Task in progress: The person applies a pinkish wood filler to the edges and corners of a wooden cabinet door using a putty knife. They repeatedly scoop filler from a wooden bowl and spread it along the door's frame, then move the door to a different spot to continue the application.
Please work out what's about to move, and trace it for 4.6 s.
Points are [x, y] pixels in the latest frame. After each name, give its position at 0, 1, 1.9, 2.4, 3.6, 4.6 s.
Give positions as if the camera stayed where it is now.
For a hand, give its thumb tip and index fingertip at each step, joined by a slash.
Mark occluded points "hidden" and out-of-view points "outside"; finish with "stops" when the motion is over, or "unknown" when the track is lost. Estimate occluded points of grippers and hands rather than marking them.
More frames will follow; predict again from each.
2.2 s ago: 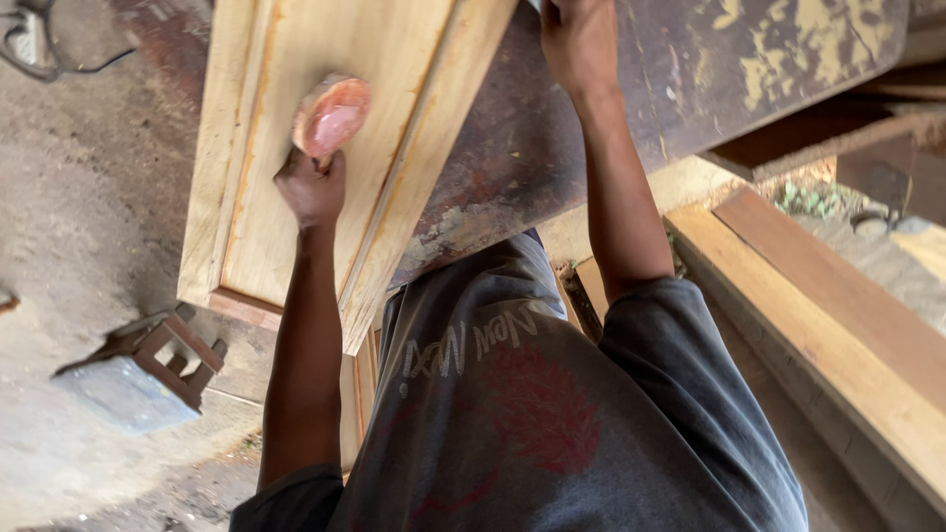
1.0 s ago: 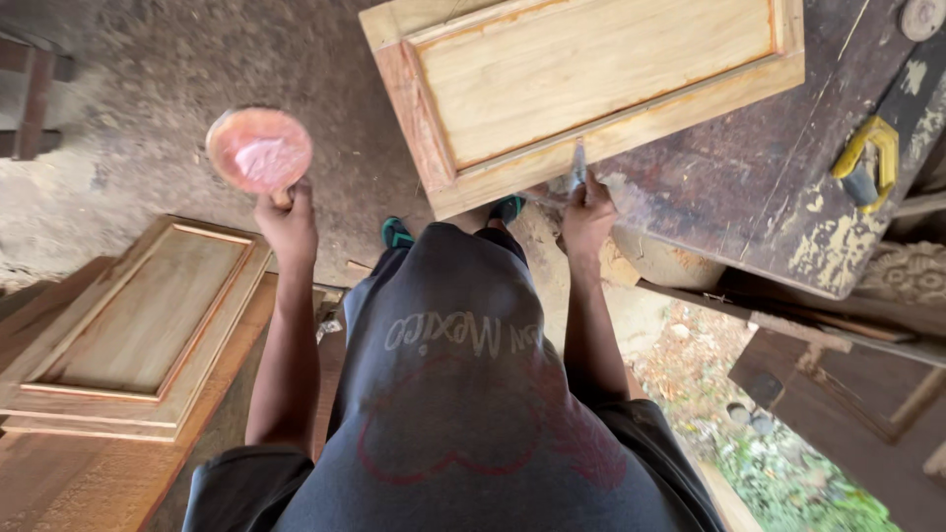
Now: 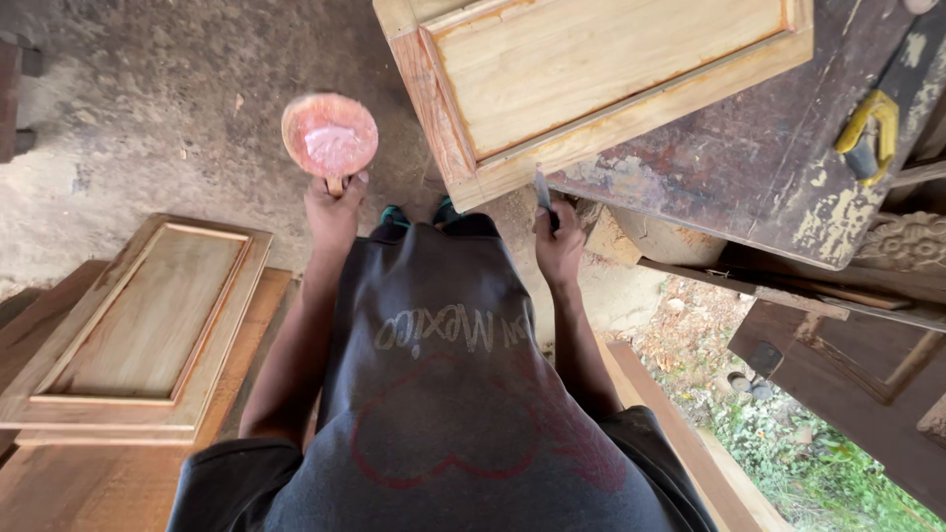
round wooden handled bowl of pink filler: [330, 136] outside [387, 13] [377, 4] outside outside
narrow metal putty knife: [544, 197] hidden [465, 221] [457, 202] [458, 229] [451, 201]
left hand: [362, 172]/[351, 183] [356, 4]/[356, 11] [382, 89]/[387, 84] [375, 83]/[369, 79] [361, 77]/[358, 73] [329, 38]/[338, 25]
right hand: [541, 208]/[543, 209] [380, 144]/[386, 130] [456, 223]/[465, 199] [460, 221]/[460, 200] [452, 230]/[453, 209] [454, 220]/[459, 201]

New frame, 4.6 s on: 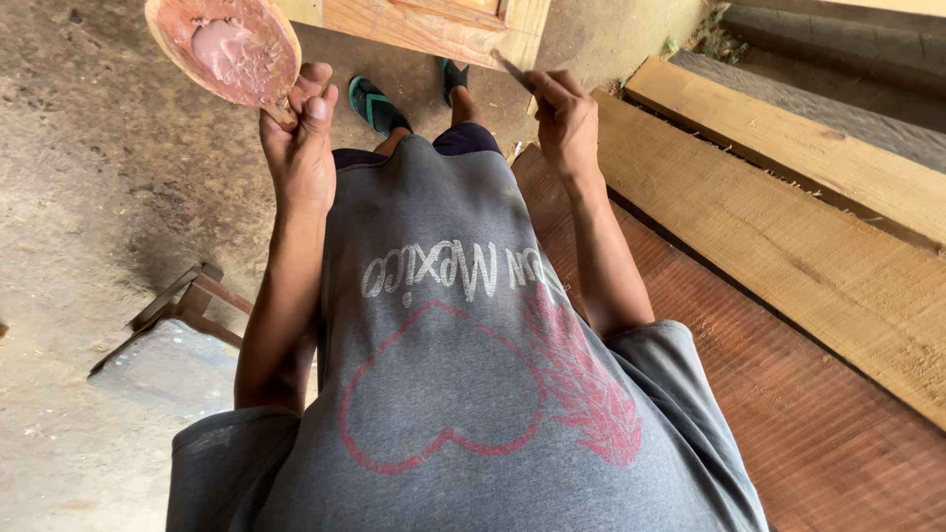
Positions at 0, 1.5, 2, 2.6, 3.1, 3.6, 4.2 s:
round wooden handled bowl of pink filler: [225, 44] outside outside outside outside outside outside
narrow metal putty knife: [525, 80] [356, 29] [345, 34] [375, 46] [354, 45] [359, 45] [348, 33]
left hand: [322, 102]/[311, 81] [284, 24]/[264, 22] [284, 13]/outside [289, 10]/[266, 3] [287, 12]/[270, 1] [283, 9]/outside outside
right hand: [544, 91]/[531, 72] [374, 56]/[358, 30] [355, 57]/[325, 19] [377, 59]/[357, 31] [364, 61]/[342, 27] [365, 53]/[347, 32] [357, 43]/[344, 26]

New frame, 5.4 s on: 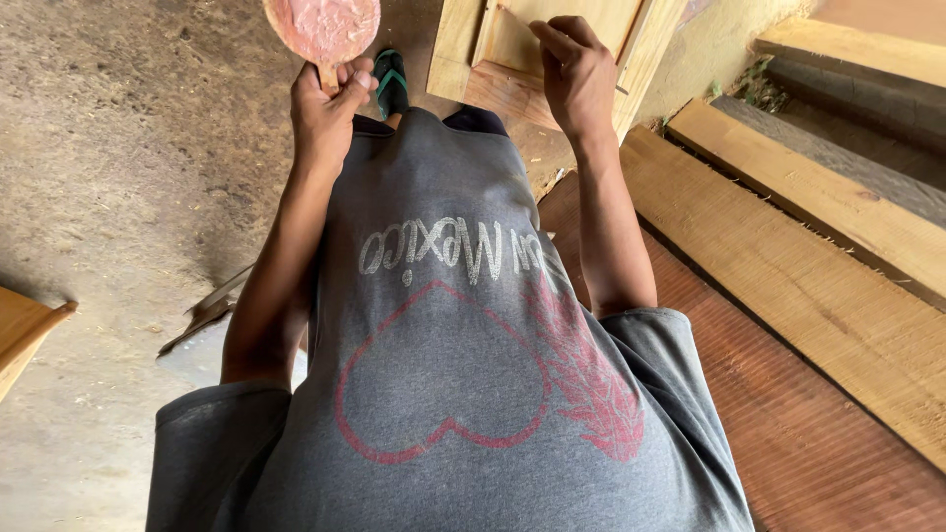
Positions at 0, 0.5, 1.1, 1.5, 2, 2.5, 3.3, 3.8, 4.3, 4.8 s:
light wooden panelled cabinet door: [529, 37] [529, 37] [529, 37] [529, 37] [529, 37] [529, 37] outside outside outside hidden
round wooden handled bowl of pink filler: [322, 18] [329, 19] [332, 19] [333, 20] [330, 24] outside outside [433, 4] outside outside
narrow metal putty knife: [550, 43] [564, 36] [567, 31] [551, 29] [541, 17] [564, 20] [618, 157] [615, 159] [609, 168] [814, 171]
left hand: [363, 73]/[345, 75] [370, 70]/[354, 74] [373, 68]/[358, 73] [375, 71]/[360, 73] [372, 73]/[357, 75] [380, 69]/[362, 68] [428, 68]/[420, 55] [434, 80]/[422, 74] [410, 78]/[401, 60] outside
right hand: [549, 40]/[535, 25] [547, 30]/[535, 19] [549, 26]/[537, 19] [551, 22]/[539, 18] [554, 19]/[538, 11] [573, 18]/[560, 14] [626, 140]/[620, 143] [628, 137]/[621, 129] [621, 147]/[610, 141] [778, 146]/[793, 130]

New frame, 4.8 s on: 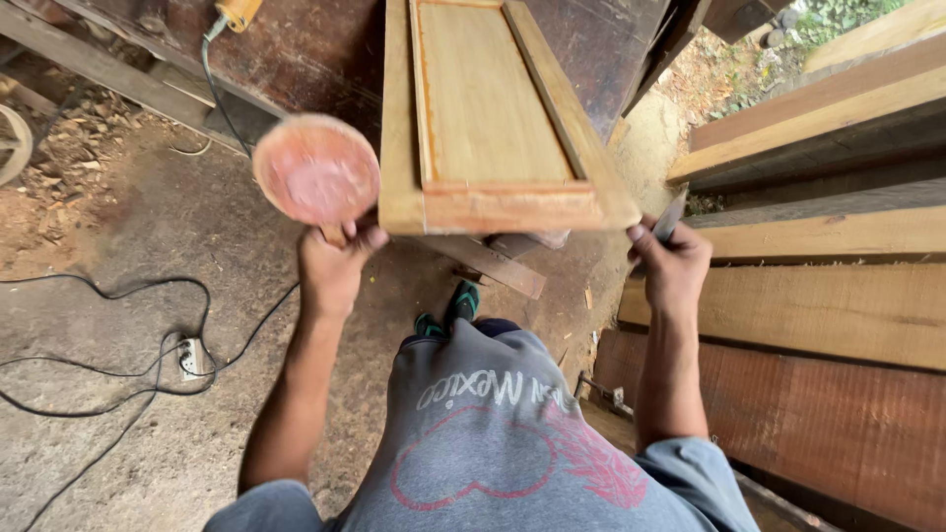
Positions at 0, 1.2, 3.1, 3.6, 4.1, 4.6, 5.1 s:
light wooden panelled cabinet door: [480, 96] outside outside outside outside [490, 50] [431, 121]
round wooden handled bowl of pink filler: [316, 171] outside hidden hidden hidden [240, 59] [243, 241]
narrow metal putty knife: [664, 228] outside outside [878, 9] [813, 66] [672, 196] [508, 298]
left hand: [386, 231]/[357, 240] outside unknown
right hand: [634, 228]/[637, 218] outside outside outside [768, 53]/[780, 31] [625, 192]/[645, 165] [503, 293]/[499, 279]

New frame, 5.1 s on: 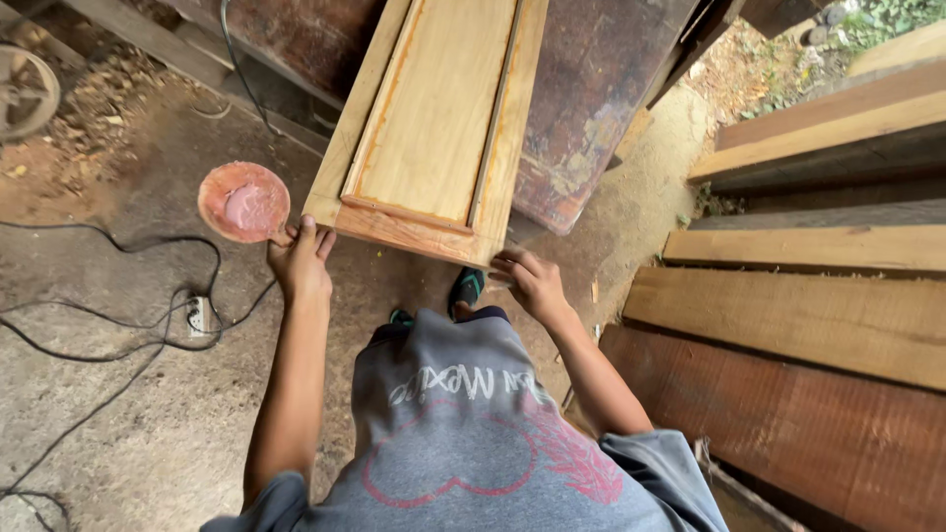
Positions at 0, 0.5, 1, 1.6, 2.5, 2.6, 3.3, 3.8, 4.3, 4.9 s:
light wooden panelled cabinet door: [440, 96] [447, 145] [455, 133] stops
round wooden handled bowl of pink filler: [244, 202] [294, 234] [351, 229] [381, 223] [303, 259] [314, 264] [330, 284] [286, 287] [280, 179] [330, 174]
narrow metal putty knife: [503, 281] [530, 284] [465, 234] [441, 235] [538, 218] [543, 213] [536, 174] [533, 213] [543, 232] [487, 312]
left hand: [308, 219]/[296, 232] [341, 246]/[331, 249] [390, 255]/[388, 263] [419, 252]/[414, 256] [350, 272]/[352, 283] [357, 275]/[359, 281] [378, 280]/[372, 292] [337, 278]/[331, 289] [323, 200]/[316, 204] [345, 214]/[343, 205]
right hand: [498, 275]/[495, 260] [519, 289]/[526, 281] [476, 238]/[463, 229] [452, 242]/[431, 232] [534, 222]/[536, 221] [534, 219]/[535, 219] [528, 185]/[530, 185] [524, 226]/[526, 223] [524, 242]/[524, 242] [464, 304]/[465, 310]

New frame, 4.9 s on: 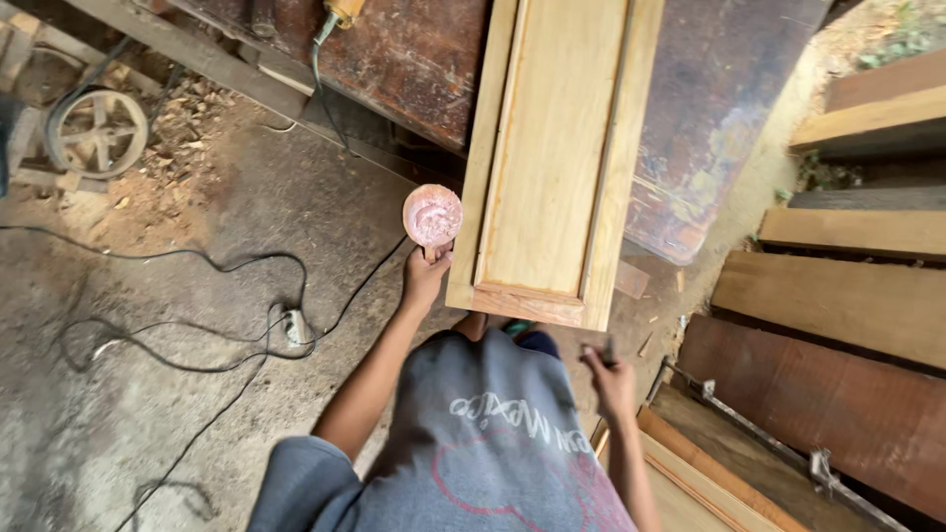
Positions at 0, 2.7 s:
light wooden panelled cabinet door: [554, 133] outside
round wooden handled bowl of pink filler: [432, 216] [527, 204]
left hand: [449, 256]/[447, 246] [499, 229]/[497, 216]
right hand: [584, 348]/[582, 349] outside

